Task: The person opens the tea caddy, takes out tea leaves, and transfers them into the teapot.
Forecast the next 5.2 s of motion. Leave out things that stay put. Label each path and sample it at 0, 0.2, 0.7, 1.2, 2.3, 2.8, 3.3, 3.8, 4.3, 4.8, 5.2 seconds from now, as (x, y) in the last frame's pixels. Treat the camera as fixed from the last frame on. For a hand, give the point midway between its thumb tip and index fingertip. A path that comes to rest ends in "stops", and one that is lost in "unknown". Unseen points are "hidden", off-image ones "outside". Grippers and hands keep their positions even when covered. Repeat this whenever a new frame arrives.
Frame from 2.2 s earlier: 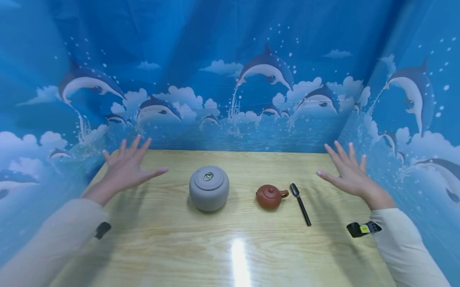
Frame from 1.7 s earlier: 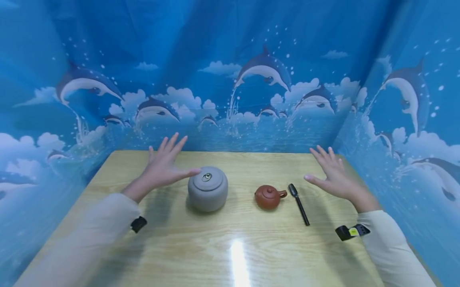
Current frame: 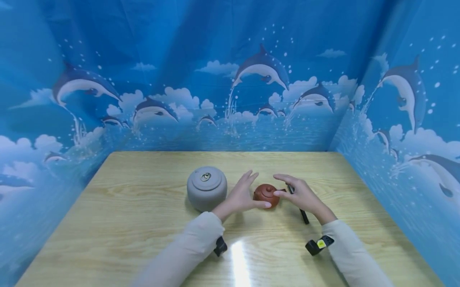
small red clay teapot lid: (268, 191) (268, 191) (267, 190) (267, 190) (269, 191) (278, 188) (287, 197) (285, 211) (284, 215) stops
right hand: (273, 184) (271, 187) (268, 189) (268, 189) (268, 187) (277, 185) (288, 195) (285, 209) (283, 214) stops

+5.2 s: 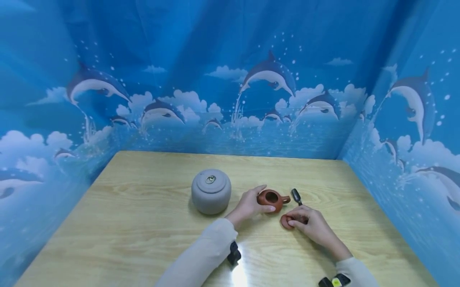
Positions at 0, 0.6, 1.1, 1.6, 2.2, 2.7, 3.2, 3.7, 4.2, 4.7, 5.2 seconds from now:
left hand: (270, 196) (271, 180) (260, 169) (237, 165) (211, 171) (198, 181) (196, 188) (199, 188) unknown
right hand: (287, 219) (292, 205) (287, 193) (274, 184) (252, 177) (232, 177) (217, 181) (211, 181) stops

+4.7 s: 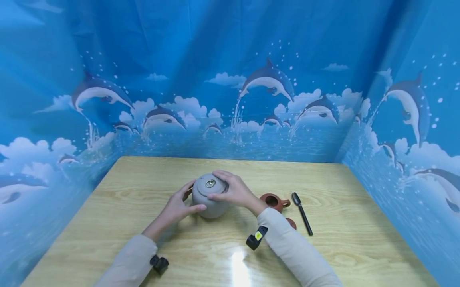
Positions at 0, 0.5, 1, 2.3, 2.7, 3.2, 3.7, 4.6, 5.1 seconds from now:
gray tea caddy lid with metal ring: (211, 185) (211, 185) (211, 185) (226, 185) (234, 195) (241, 213) (241, 225) (236, 227) (235, 227)
right hand: (210, 184) (209, 184) (209, 185) (224, 184) (233, 194) (240, 212) (239, 224) (234, 226) (233, 226)

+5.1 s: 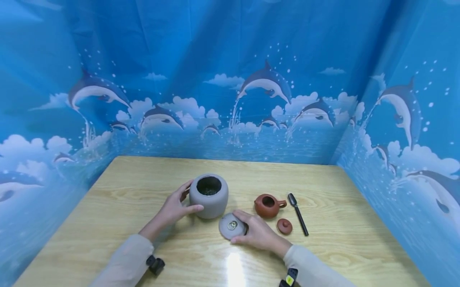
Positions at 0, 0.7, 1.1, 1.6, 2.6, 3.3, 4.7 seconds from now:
right hand: (231, 226) (232, 222) (247, 211) (280, 201) (301, 217) (302, 222) (310, 209)

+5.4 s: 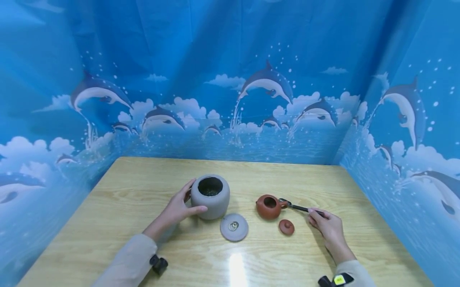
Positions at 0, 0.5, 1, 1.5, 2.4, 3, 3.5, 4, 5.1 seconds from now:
black tea scoop: (301, 208) (303, 200) (297, 189) (282, 182) (246, 176) (228, 179) (225, 179) (223, 180) (221, 182)
right hand: (310, 209) (311, 202) (305, 191) (290, 183) (255, 174) (235, 174) (229, 175) (224, 176) (220, 180)

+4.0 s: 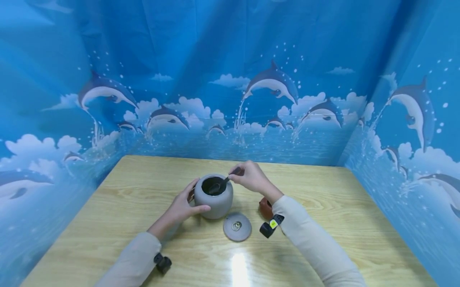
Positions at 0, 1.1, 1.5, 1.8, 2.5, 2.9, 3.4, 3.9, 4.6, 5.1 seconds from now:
right hand: (228, 176) (224, 180) (222, 178) (224, 174) (225, 172) (218, 182) (220, 181) (227, 177) (235, 172) (236, 172)

